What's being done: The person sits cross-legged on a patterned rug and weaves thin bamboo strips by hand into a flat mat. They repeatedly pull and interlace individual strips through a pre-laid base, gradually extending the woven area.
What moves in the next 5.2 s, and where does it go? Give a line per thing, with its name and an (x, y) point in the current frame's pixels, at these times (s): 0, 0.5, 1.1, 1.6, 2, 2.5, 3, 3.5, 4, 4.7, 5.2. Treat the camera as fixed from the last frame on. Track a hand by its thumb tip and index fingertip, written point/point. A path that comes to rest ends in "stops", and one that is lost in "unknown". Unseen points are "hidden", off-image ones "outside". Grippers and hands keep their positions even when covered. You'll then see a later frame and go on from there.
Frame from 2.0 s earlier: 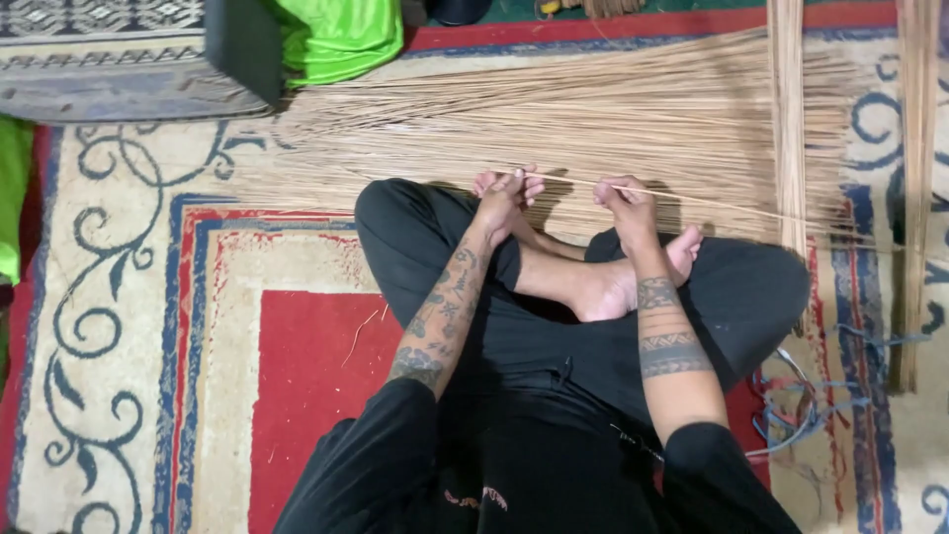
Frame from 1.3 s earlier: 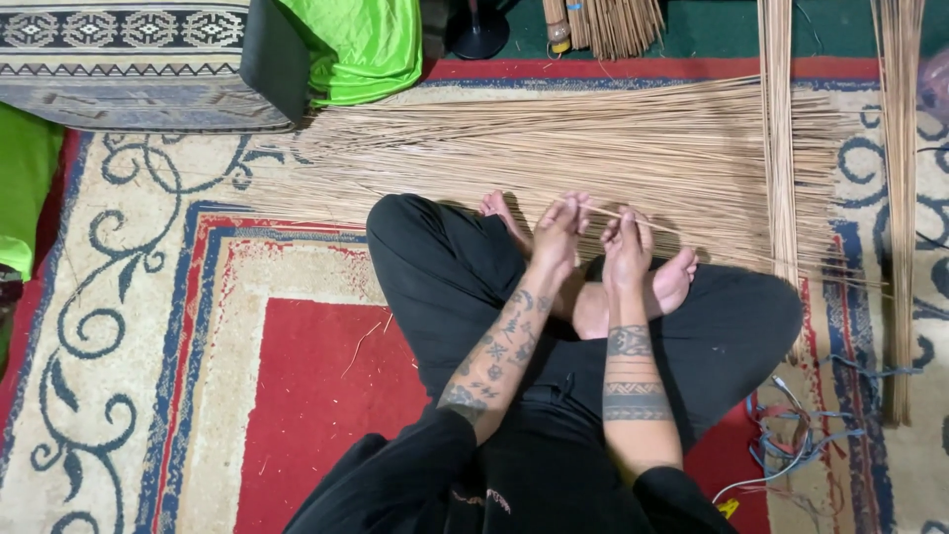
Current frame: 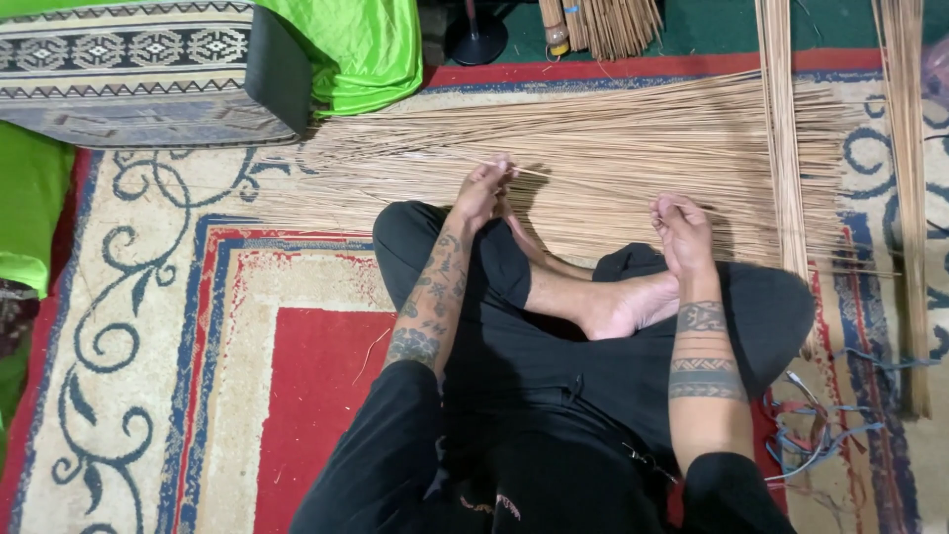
thin bamboo strip: (652, 194) (714, 221) (716, 214) (587, 210) (543, 203) (524, 194) (492, 197) (540, 204) (435, 145) (415, 173) (319, 191)
left hand: (505, 164)/(504, 167) (577, 198)/(581, 191) (573, 207)/(580, 195) (509, 187)/(510, 198) (596, 223)/(603, 211) (479, 179)/(481, 188) (535, 191)/(545, 191) (520, 186)/(527, 192) (594, 202)/(596, 193) (589, 208)/(594, 195) (515, 183)/(511, 174)
right hand: (664, 201)/(663, 194) (639, 206)/(632, 200) (645, 205)/(639, 203) (656, 219)/(648, 217) (621, 229)/(615, 226) (682, 237)/(683, 224) (652, 233)/(659, 216) (759, 257)/(727, 244) (747, 247)/(722, 240) (682, 241)/(666, 228) (669, 242)/(655, 232)

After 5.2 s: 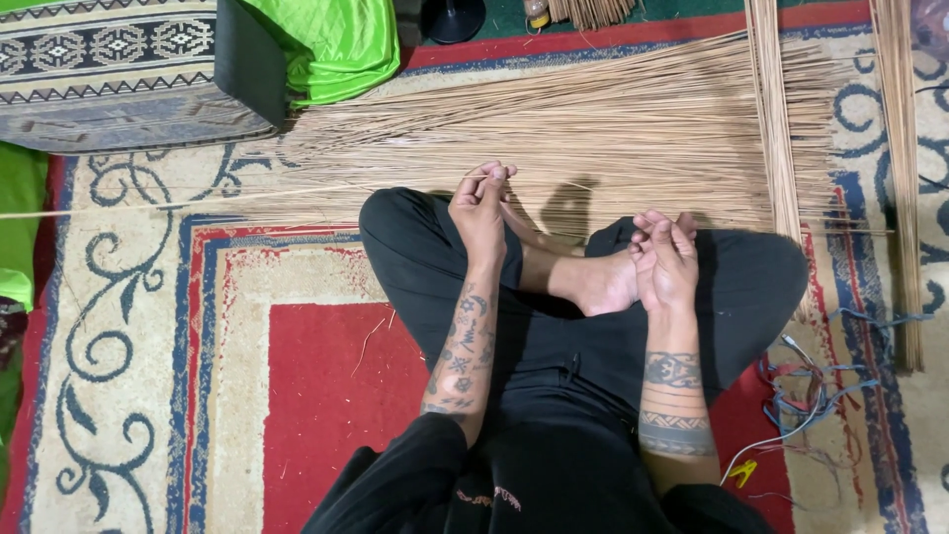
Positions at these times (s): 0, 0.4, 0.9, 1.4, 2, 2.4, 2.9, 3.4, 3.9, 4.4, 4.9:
thin bamboo strip: (297, 191) (373, 169) (411, 174) (432, 169) (557, 194) (524, 184) (533, 197) (646, 213) (663, 233) (668, 211) (697, 209)
left hand: (501, 170)/(497, 161) (565, 185)/(574, 174) (565, 186)/(570, 183) (598, 201)/(601, 192) (559, 184)/(573, 178) (491, 170)/(505, 158) (479, 170)/(492, 163) (548, 177)/(553, 179) (560, 179)/(555, 187) (495, 170)/(497, 180) (524, 168)/(529, 161)
right hand: (665, 222)/(649, 212) (674, 223)/(663, 219) (654, 222)/(651, 209) (660, 219)/(644, 209) (621, 214)/(603, 208) (684, 216)/(667, 211) (713, 219)/(690, 214) (683, 213)/(667, 208) (643, 214)/(627, 208) (694, 213)/(683, 200) (690, 202)/(686, 193)

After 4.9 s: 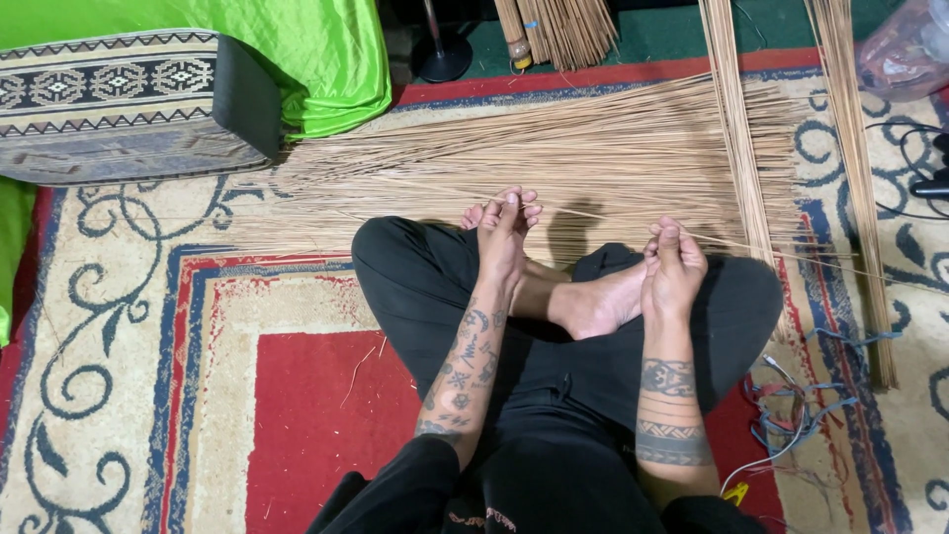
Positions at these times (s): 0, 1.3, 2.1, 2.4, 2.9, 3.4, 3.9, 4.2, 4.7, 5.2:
thin bamboo strip: (675, 233) (609, 221) (595, 211) (615, 224) (617, 239) (632, 220) (614, 219) (638, 208) (664, 218) (697, 237)
left hand: (512, 196)/(517, 189) (552, 205)/(556, 198) (535, 213)/(538, 205) (550, 222)/(552, 214) (575, 227)/(579, 220) (579, 178)/(584, 168) (579, 200)/(576, 200) (514, 173)/(518, 167) (515, 169)/(522, 163) (497, 170)/(512, 161)
right hand: (669, 227)/(664, 218) (613, 215)/(611, 216) (613, 228)/(617, 208) (611, 220)/(616, 217) (657, 217)/(649, 223) (640, 208)/(625, 199) (611, 210)/(603, 206) (659, 205)/(650, 198) (645, 202)/(633, 197) (631, 204)/(618, 200)

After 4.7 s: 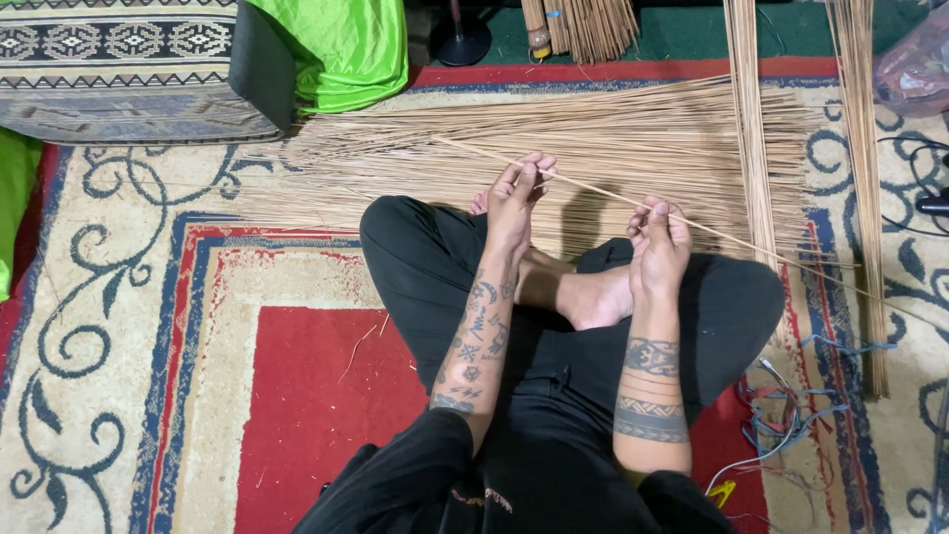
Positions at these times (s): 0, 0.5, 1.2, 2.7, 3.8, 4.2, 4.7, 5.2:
thin bamboo strip: (690, 223) (725, 244) (742, 258) (695, 165) (747, 91) stops
thin bamboo strip: hidden hidden hidden hidden hidden hidden (472, 148) (414, 148)
left hand: (533, 163)/(540, 158) (514, 163)/(530, 155) (554, 175)/(564, 168) (670, 94)/(688, 112) (531, 220)/(534, 205) (525, 202)/(524, 195) (506, 173)/(484, 161) (483, 165)/(481, 160)
right hand: (660, 206)/(649, 199) (646, 207)/(633, 202) (632, 207)/(621, 200) (684, 325)/(680, 307) (650, 212)/(647, 206) (578, 213)/(577, 199) (583, 197)/(579, 193) (580, 196)/(581, 182)

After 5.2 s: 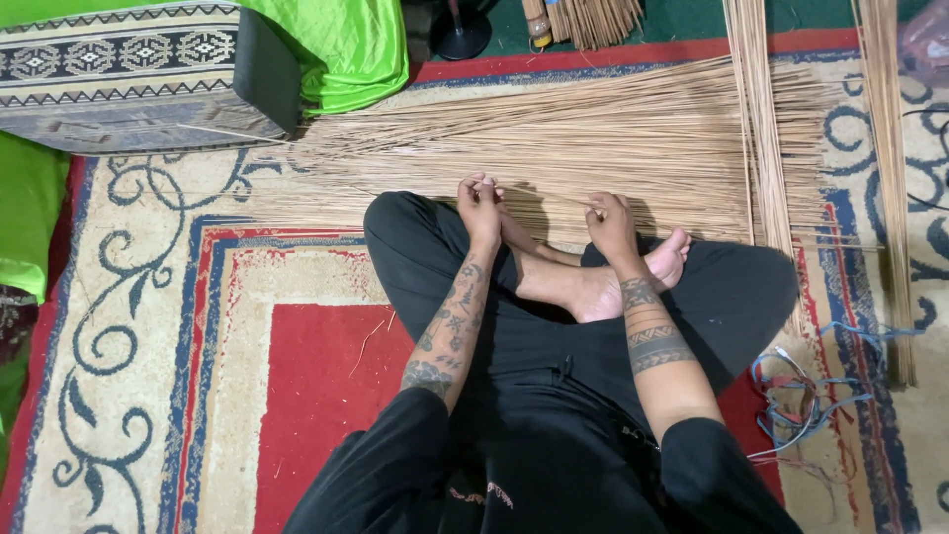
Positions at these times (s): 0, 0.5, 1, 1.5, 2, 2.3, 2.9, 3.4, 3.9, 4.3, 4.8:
thin bamboo strip: (415, 166) (308, 149) (283, 167) (666, 213) (691, 238) (701, 224) (776, 286) (780, 259) (779, 292) (776, 237) (768, 301)
left hand: (487, 180)/(484, 175) (405, 169)/(404, 161) (274, 166)/(269, 156) (554, 180)/(554, 181) (587, 193)/(601, 189) (537, 179)/(549, 175) (563, 180)/(577, 171) (544, 181)/(552, 176) (537, 178)/(545, 179) (548, 185)/(555, 180) (527, 182)/(530, 170)
right hand: (589, 209)/(590, 194) (591, 220)/(585, 211) (613, 229)/(638, 200) (629, 193)/(609, 193) (631, 214)/(638, 212) (701, 212)/(691, 213) (673, 215)/(654, 206) (668, 221)/(659, 211) stops

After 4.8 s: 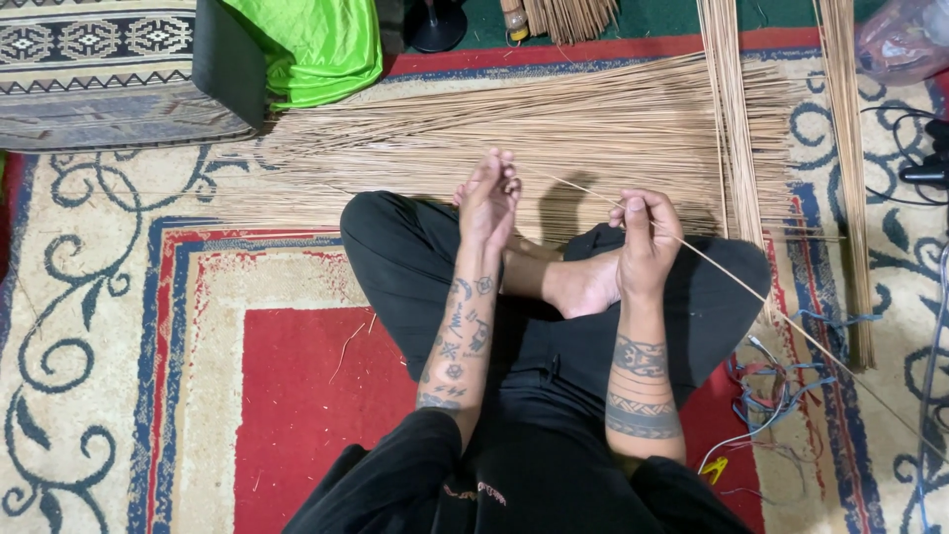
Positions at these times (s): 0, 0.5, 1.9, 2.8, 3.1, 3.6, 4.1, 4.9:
thin bamboo strip: (727, 273) (733, 255) (722, 234) (725, 246) (673, 211) (704, 211) (660, 204) (631, 197)
left hand: (494, 161)/(497, 150) (532, 166)/(535, 164) (535, 175)/(536, 161) (569, 181)/(574, 182) (488, 159)/(497, 157) (507, 165)/(519, 161) (503, 163)/(508, 180) (537, 172)/(538, 167)
right hand: (636, 198)/(625, 190) (655, 194)/(643, 196) (620, 197)/(609, 191) (625, 197)/(609, 193) (660, 195)/(641, 191) (670, 198)/(651, 191) (669, 196)/(655, 193) (639, 194)/(625, 191)

